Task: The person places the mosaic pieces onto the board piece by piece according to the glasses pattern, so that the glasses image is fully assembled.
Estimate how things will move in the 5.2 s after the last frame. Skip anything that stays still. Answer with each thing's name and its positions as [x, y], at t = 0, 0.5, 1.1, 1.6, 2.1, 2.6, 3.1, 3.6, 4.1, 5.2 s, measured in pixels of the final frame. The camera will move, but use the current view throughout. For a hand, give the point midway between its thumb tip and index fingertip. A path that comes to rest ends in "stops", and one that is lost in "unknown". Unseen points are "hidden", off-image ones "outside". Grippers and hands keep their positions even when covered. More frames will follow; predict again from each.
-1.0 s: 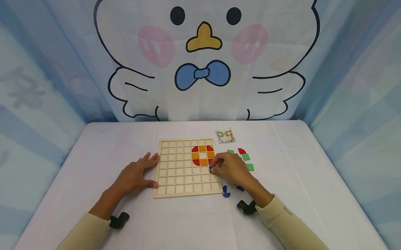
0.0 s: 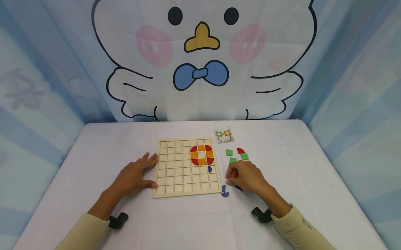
blue semicircle tile: [231, 181] [230, 180] [217, 178] [211, 178] stops
blue semicircle tile: [224, 188] [224, 188] [224, 188] [224, 188] [224, 188] [224, 188] [224, 189] [224, 189] [226, 189] [220, 176]
right hand: [228, 180] [228, 179] [216, 174] [209, 175] [210, 176] [213, 174] [222, 186] [224, 190] [225, 190] [219, 177]

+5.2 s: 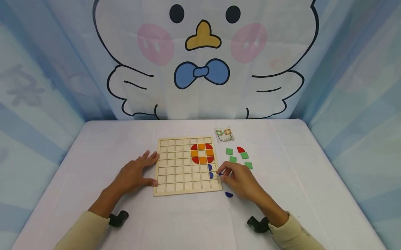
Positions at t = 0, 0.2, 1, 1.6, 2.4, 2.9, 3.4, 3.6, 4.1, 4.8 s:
blue semicircle tile: [221, 174] [218, 177] [207, 186] stops
red quarter-circle tile: [245, 175] [245, 175] [245, 175] [245, 175] hidden hidden hidden hidden [248, 174] [254, 169]
right hand: [219, 176] [217, 179] [207, 184] [207, 184] [224, 171] [232, 173] [228, 190] [228, 190] [237, 178] [244, 169]

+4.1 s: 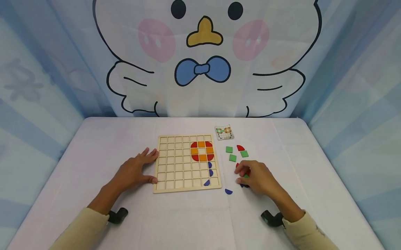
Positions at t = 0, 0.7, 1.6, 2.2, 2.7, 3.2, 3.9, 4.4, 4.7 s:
green square tile: [245, 177] [247, 178] [237, 174] [204, 161] [188, 150] stops
green square tile: [229, 149] [229, 149] [229, 149] [229, 149] [229, 149] [229, 149] [229, 149] [225, 150] [212, 148]
right hand: [236, 177] [244, 168] [237, 172] [206, 158] [189, 148] [190, 149] [231, 145] [226, 148] [214, 146]

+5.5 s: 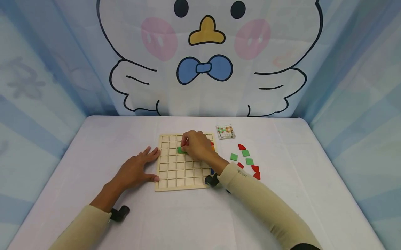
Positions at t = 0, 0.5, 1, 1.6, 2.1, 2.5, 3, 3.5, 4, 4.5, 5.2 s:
red quarter-circle tile: [241, 165] [241, 165] [241, 165] [241, 165] [240, 167] [225, 160] [203, 151] [187, 144] [181, 144] stops
right hand: [183, 148] [188, 148] [219, 150] [237, 160] [239, 166] [227, 160] [205, 152] [187, 142] [180, 143] [180, 143] [199, 141]

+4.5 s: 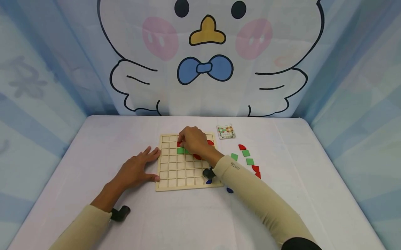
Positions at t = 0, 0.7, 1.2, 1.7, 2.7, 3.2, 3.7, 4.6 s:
green square tile: [234, 157] [234, 157] [234, 157] [234, 156] [209, 149] [191, 145] [178, 143] [173, 144]
right hand: [181, 143] [199, 141] [222, 143] [235, 157] [212, 149] [193, 144] [181, 142] [176, 143]

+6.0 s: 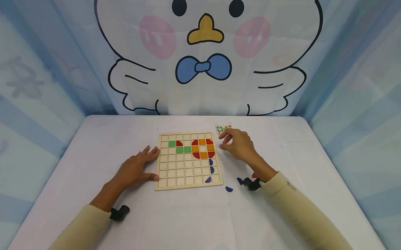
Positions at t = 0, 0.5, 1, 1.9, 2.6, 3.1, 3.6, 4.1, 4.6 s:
red quarter-circle tile: [241, 146] [241, 146] [241, 145] [224, 146] [196, 144] [175, 144] [167, 143] stops
right hand: [221, 142] [238, 144] [240, 146] [223, 145] [197, 143] [177, 143] [169, 142] stops

